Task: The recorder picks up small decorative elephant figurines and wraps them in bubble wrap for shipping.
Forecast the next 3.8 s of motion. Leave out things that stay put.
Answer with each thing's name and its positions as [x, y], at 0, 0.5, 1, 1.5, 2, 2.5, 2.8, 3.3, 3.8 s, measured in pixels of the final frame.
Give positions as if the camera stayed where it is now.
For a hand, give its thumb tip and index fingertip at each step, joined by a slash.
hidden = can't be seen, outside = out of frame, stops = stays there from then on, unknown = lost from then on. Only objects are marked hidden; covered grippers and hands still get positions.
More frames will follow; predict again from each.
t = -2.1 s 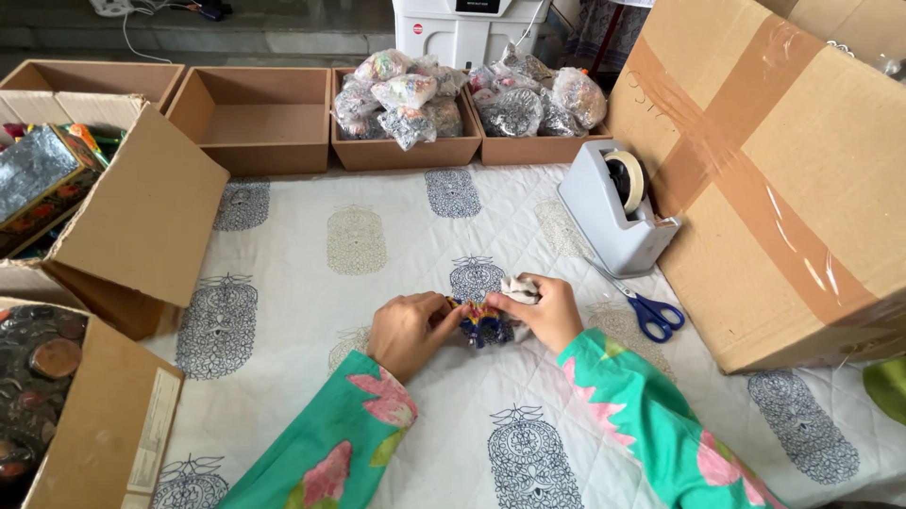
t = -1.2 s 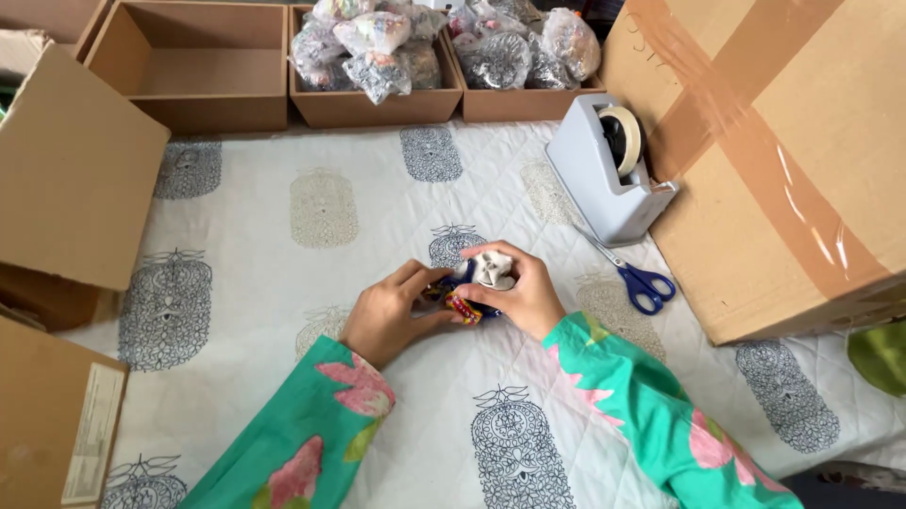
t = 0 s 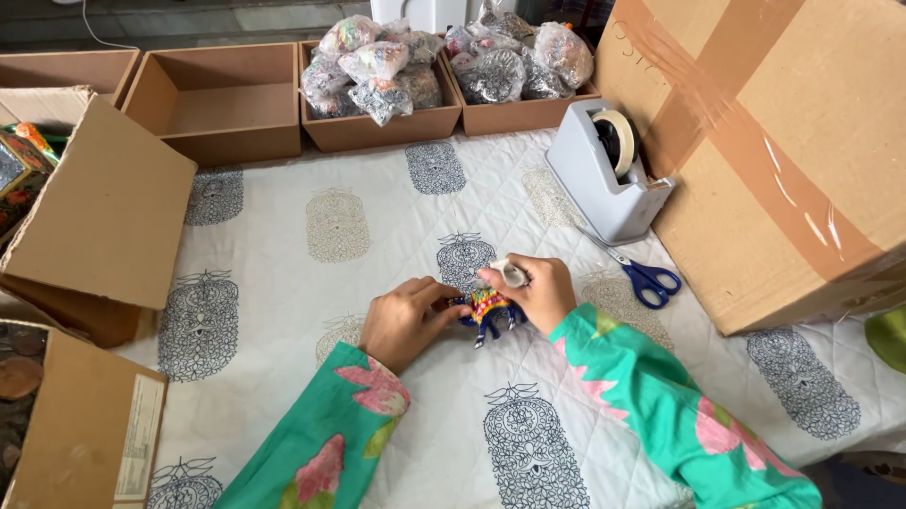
small blue painted elephant figurine: [486, 312] [453, 286] [478, 304] [478, 308] [455, 281] [470, 273] [466, 292] [458, 302] [464, 288]
crumpled off-white cloth: [511, 274] [481, 293] [514, 269] [507, 266] [472, 289] [508, 281] [505, 289] [542, 246] hidden
left hand: [467, 313]/[453, 299] [430, 278]/[430, 263] [450, 302]/[456, 272] [475, 341]/[471, 292] [461, 302]/[453, 301] [468, 309]/[451, 284] [466, 324]/[458, 265] [467, 322]/[450, 282] [475, 325]/[457, 263]
right hand: [483, 274]/[498, 275] [463, 299]/[454, 267] [475, 288]/[483, 279] [483, 264]/[496, 284] [472, 308]/[456, 253] [474, 285]/[480, 289] [467, 291]/[498, 302] [568, 225]/[548, 234] [633, 260]/[625, 250]

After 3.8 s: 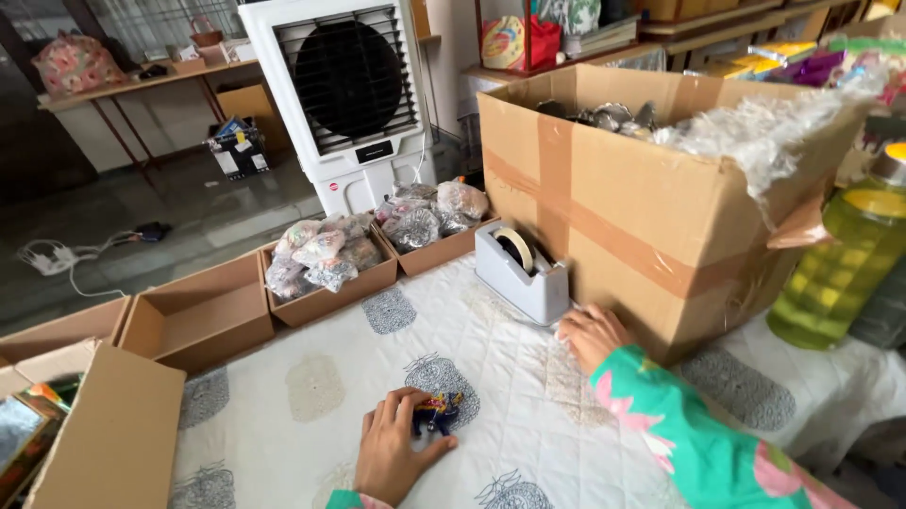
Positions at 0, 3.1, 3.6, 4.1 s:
right hand: [573, 344]/[564, 338] outside outside outside

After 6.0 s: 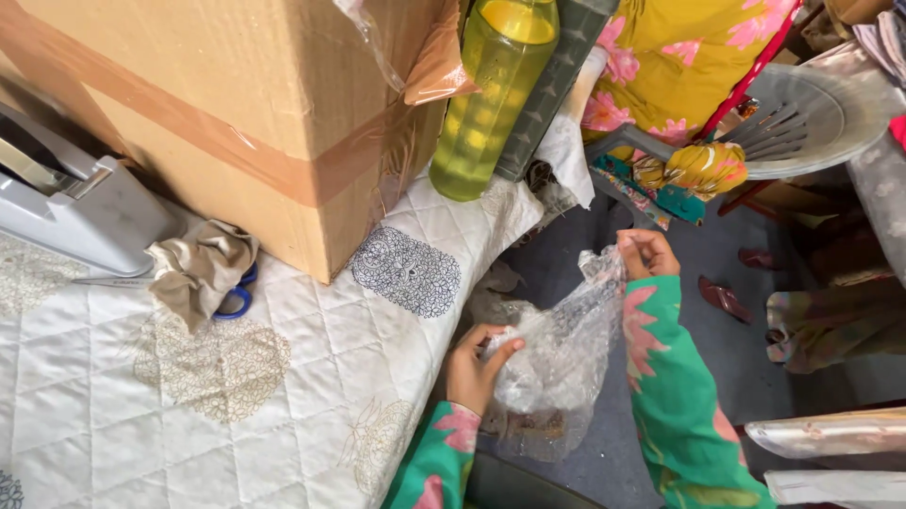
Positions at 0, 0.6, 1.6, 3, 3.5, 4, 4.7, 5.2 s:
clear bubble wrap sheet: [559, 344] [544, 352] outside hidden hidden outside outside outside
clear bubble wrap piece: hidden hidden [239, 446] [470, 419] hidden hidden hidden hidden
left hand: [523, 345]/[508, 332] [543, 363]/[521, 337] outside unknown
right hand: [622, 241]/[621, 240] [579, 290]/[577, 280] [79, 367]/outside [578, 301]/[574, 282] unknown

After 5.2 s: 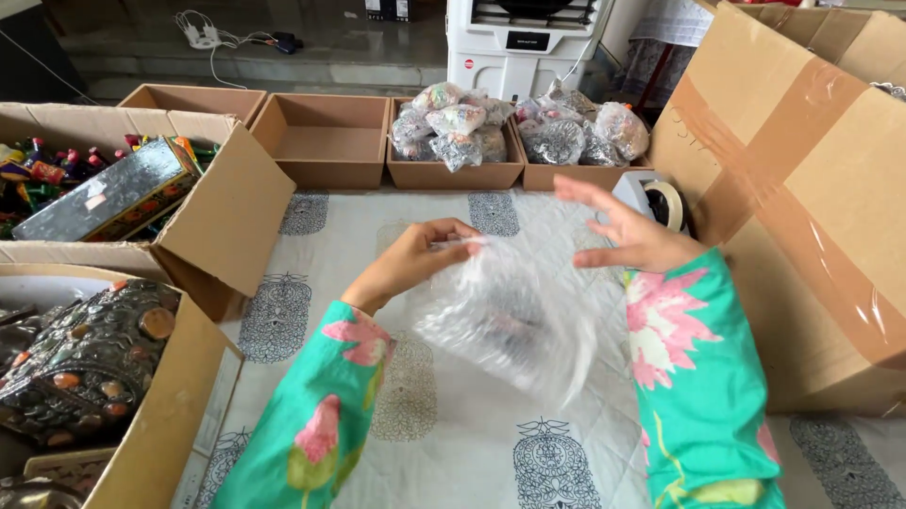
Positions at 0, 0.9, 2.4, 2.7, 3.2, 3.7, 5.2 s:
clear bubble wrap sheet: [507, 320] [539, 356] [522, 325] [525, 321] [532, 317] [520, 337] [525, 329]
left hand: [468, 246]/[477, 241] [510, 266]/[498, 229] [480, 219]/[472, 227] [481, 215]/[470, 221] [512, 250]/[482, 253] [471, 209]/[465, 214] [481, 249]/[467, 251]
right hand: [574, 260]/[557, 185] [529, 247]/[510, 222] [547, 230]/[543, 231] [549, 217]/[548, 216] [554, 204]/[559, 206] [540, 233]/[553, 220] [574, 225]/[588, 213]

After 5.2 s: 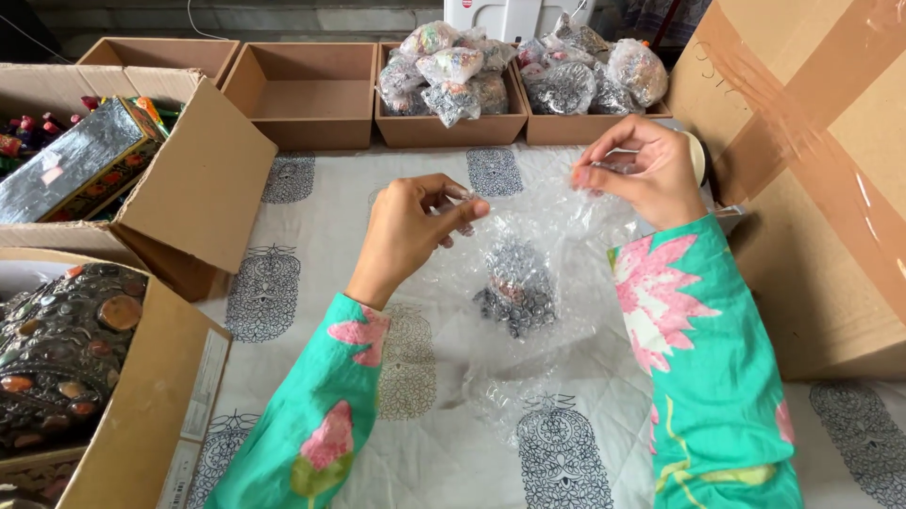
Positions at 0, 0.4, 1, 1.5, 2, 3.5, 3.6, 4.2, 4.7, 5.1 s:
clear bubble wrap sheet: [531, 290] [528, 284] [515, 318] [494, 294] [525, 280] [501, 319] [499, 319] [471, 300] [486, 300] [494, 339]
left hand: [481, 205]/[466, 207] [461, 185]/[459, 183] [494, 218]/[482, 173] [449, 190]/[429, 201] [439, 228]/[433, 194] [472, 198]/[466, 205] [472, 198]/[467, 206] [443, 170]/[439, 176] [450, 170]/[438, 175] [442, 165]/[433, 175]
right hand: [584, 174]/[601, 159] [610, 151]/[627, 135] [520, 219]/[512, 214] [564, 203]/[547, 195] [600, 160]/[589, 157] [512, 204]/[513, 189] [512, 205]/[515, 190] [532, 206]/[537, 171] [532, 200]/[542, 188] [540, 195]/[546, 186]

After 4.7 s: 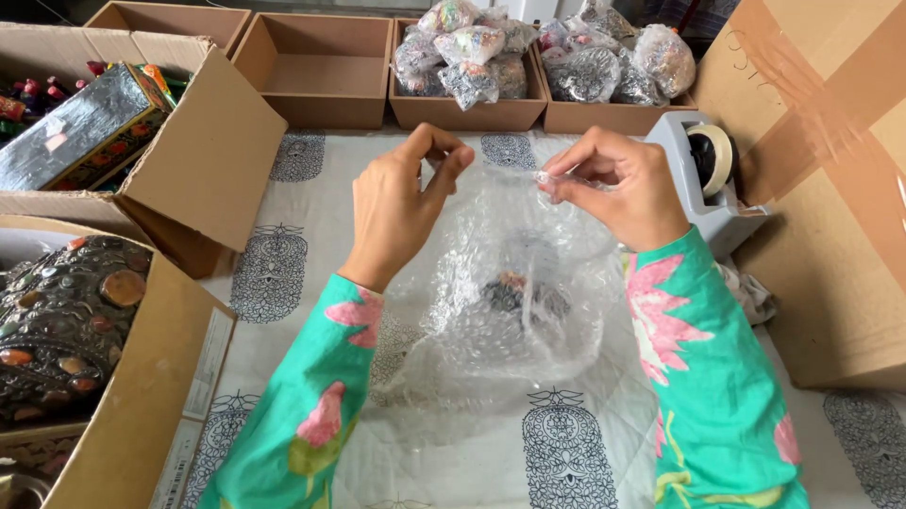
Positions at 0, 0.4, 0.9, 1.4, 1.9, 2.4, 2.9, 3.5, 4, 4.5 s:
clear bubble wrap sheet: [498, 290] [505, 330] [531, 349] [516, 313] [584, 270] [541, 308] [540, 317] [544, 313] [538, 306] [492, 310]
left hand: [468, 153]/[454, 157] [459, 147]/[449, 158] [496, 173]/[490, 162] [478, 157]/[474, 153] [352, 89]/[367, 89] [450, 152]/[452, 150] [505, 215]/[484, 199] [499, 221]/[488, 210] [503, 227]/[492, 221] [447, 153]/[417, 183]
right hand: [550, 189]/[562, 176] [560, 183]/[567, 174] [537, 196]/[551, 165] [555, 174]/[559, 171] [601, 152]/[607, 144] [569, 175]/[560, 160] [562, 176]/[559, 164] [601, 146]/[593, 149] [596, 126]/[588, 130] [560, 157]/[559, 155]

